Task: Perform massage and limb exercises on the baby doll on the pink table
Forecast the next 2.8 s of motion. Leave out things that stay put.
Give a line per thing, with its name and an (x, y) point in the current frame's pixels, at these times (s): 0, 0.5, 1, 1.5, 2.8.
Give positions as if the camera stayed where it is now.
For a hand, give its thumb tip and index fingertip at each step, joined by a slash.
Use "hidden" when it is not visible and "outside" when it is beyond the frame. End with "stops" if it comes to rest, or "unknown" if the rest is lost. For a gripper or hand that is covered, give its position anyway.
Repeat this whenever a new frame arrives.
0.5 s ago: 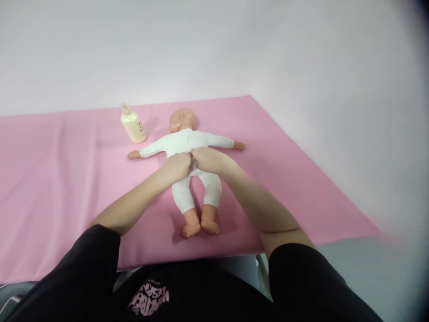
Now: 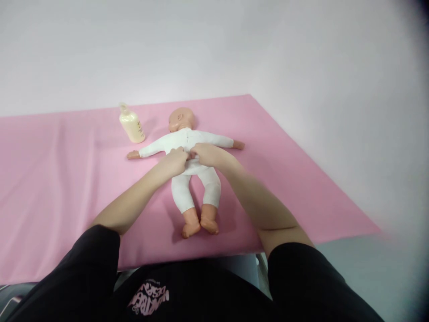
left hand: (184, 164)/(191, 160) (180, 160)/(185, 153) (189, 151)/(187, 147) (187, 147)/(182, 134) (163, 140)/(160, 143)

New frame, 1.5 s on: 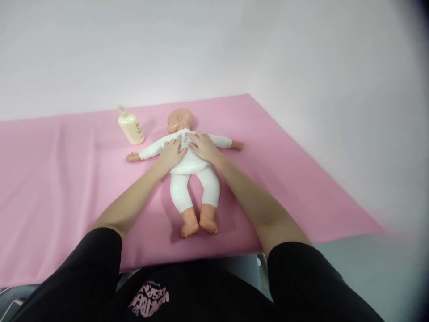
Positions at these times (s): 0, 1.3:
left hand: (186, 148)/(180, 135) (162, 141)/(159, 145)
right hand: (190, 143)/(186, 135) (204, 138)/(203, 134)

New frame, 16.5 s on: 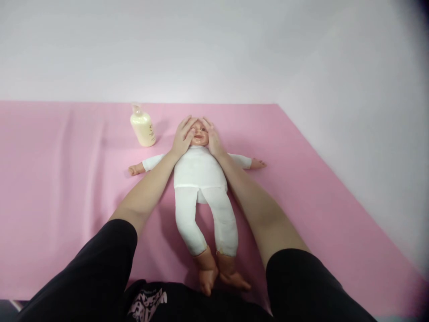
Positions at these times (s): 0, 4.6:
left hand: (195, 127)/(197, 119) (182, 122)/(190, 119)

